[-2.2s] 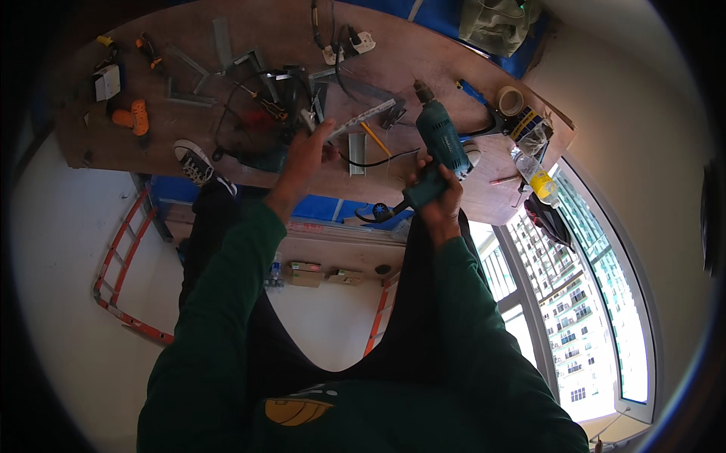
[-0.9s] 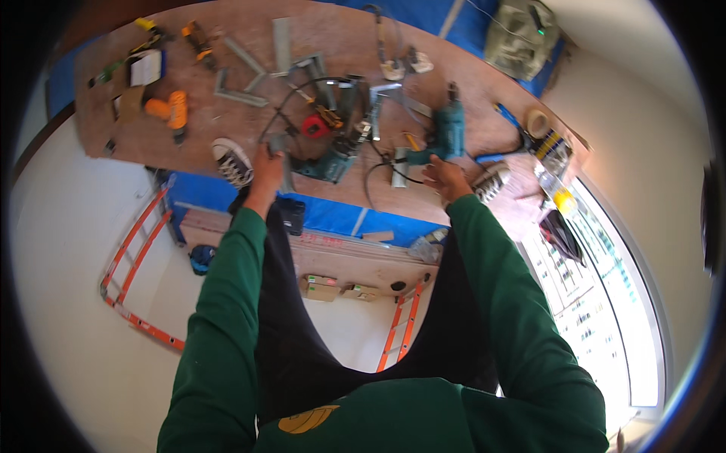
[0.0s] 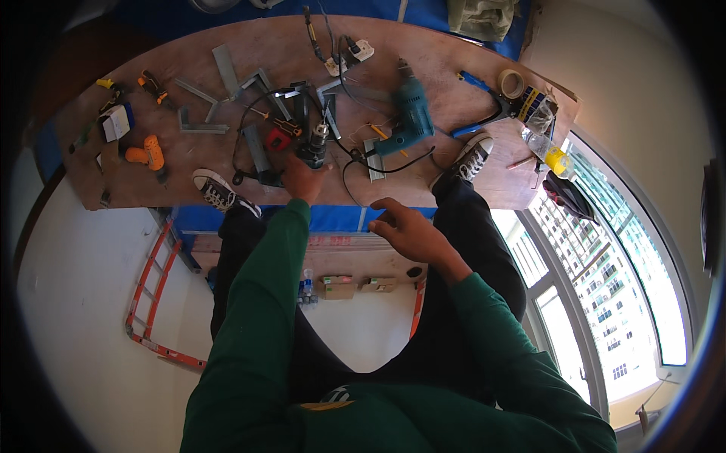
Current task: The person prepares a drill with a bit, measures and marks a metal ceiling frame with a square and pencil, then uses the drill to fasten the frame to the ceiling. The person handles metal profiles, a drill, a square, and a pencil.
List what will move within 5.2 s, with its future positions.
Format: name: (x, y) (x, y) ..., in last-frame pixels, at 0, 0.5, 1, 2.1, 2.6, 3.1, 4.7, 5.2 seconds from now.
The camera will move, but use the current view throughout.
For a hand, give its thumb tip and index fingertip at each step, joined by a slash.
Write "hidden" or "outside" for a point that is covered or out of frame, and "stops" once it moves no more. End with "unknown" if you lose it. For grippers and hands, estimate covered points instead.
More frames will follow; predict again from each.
small teal corded drill: (411, 111) (411, 111) (411, 111) (411, 111) (411, 111) (416, 110) (426, 224) (470, 186)
large dark teal hammer drill with bit: (309, 153) (331, 249) hidden hidden hidden (273, 343) hidden hidden
left hand: (326, 163)/(298, 151) (334, 242)/(311, 217) outside/(403, 433) unknown
right hand: (373, 224)/(377, 208) (386, 251)/(391, 237) (434, 395)/(409, 329) (596, 429)/(614, 394) (461, 423)/(481, 380) (413, 129)/(425, 127) (417, 234)/(415, 231) (460, 198)/(455, 194)

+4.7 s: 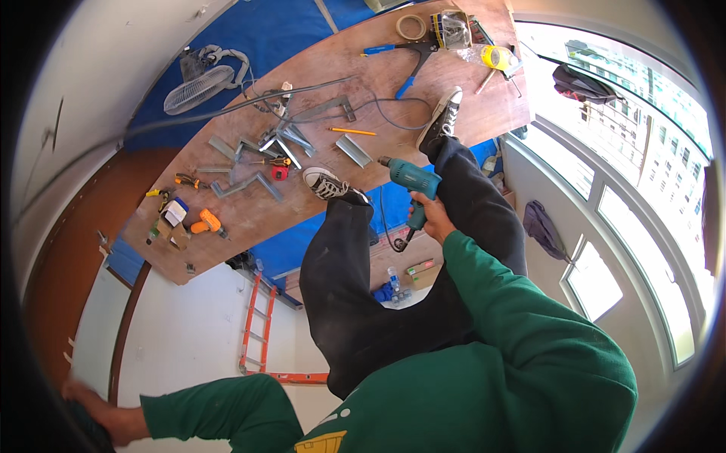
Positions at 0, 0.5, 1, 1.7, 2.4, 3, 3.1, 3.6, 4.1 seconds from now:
small teal corded drill: (415, 181) (429, 130) (394, 112) stops
large dark teal hammer drill with bit: hidden hidden hidden outside hidden (676, 219) (651, 218) (606, 192) (624, 184)
white extension socket with plugs: (281, 100) (277, 95) (273, 91) (246, 97) (246, 97) (253, 106) (254, 107) (258, 112) (252, 118)
right hand: (412, 192)/(415, 191) (426, 145)/(426, 144) (392, 124)/(392, 127) (281, 233)/(262, 134) unknown

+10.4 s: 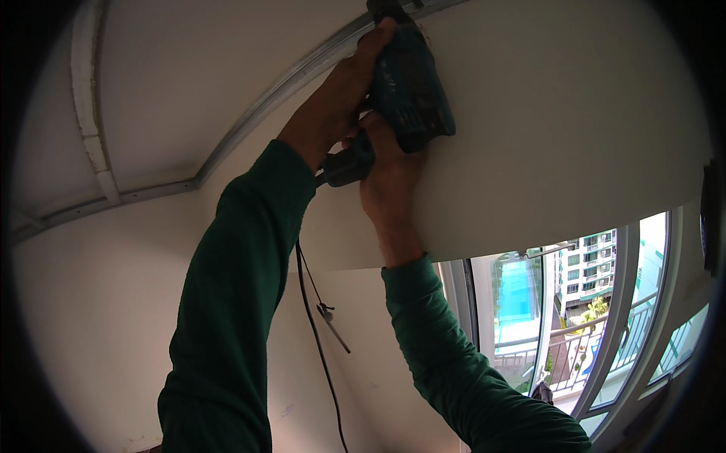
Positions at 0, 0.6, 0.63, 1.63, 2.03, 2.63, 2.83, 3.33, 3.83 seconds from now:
large dark teal hammer drill with bit: (410, 86) (412, 89) (413, 90) (415, 78) (416, 79) (419, 82) (428, 84) (417, 81) (423, 82)
left hand: (386, 24)/(400, 56) (381, 29)/(401, 64) (382, 29)/(401, 65) (382, 20)/(404, 59) (383, 19)/(410, 60) (385, 21)/(412, 61) (393, 22)/(419, 63) stops
right hand: (366, 118)/(370, 113) (370, 121)/(373, 114) (370, 121)/(373, 114) (372, 115)/(381, 105) (375, 113)/(382, 103) (378, 115)/(384, 106) (387, 116)/(393, 107) (378, 116)/(385, 108) (386, 114)/(394, 105)

